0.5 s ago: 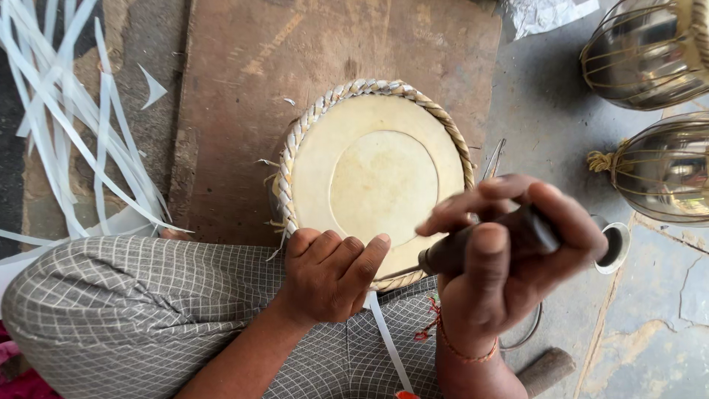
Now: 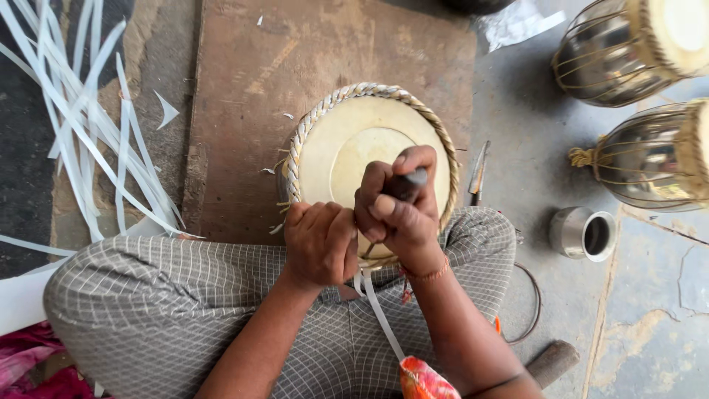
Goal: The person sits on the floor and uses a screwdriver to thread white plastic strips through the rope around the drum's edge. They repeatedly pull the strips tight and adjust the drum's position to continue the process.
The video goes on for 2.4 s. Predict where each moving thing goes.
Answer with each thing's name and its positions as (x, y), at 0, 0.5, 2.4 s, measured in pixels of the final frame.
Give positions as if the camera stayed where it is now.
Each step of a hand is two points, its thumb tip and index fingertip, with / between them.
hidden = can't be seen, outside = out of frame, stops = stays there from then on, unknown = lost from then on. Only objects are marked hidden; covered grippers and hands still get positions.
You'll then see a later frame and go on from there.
white plastic strip: (382, 318) (378, 302) (351, 276)
left hand: (356, 222)/(354, 218) (354, 248)/(338, 246) (365, 296)/(364, 292)
right hand: (392, 201)/(410, 164) (398, 213)/(400, 195) (395, 318)/(387, 304)

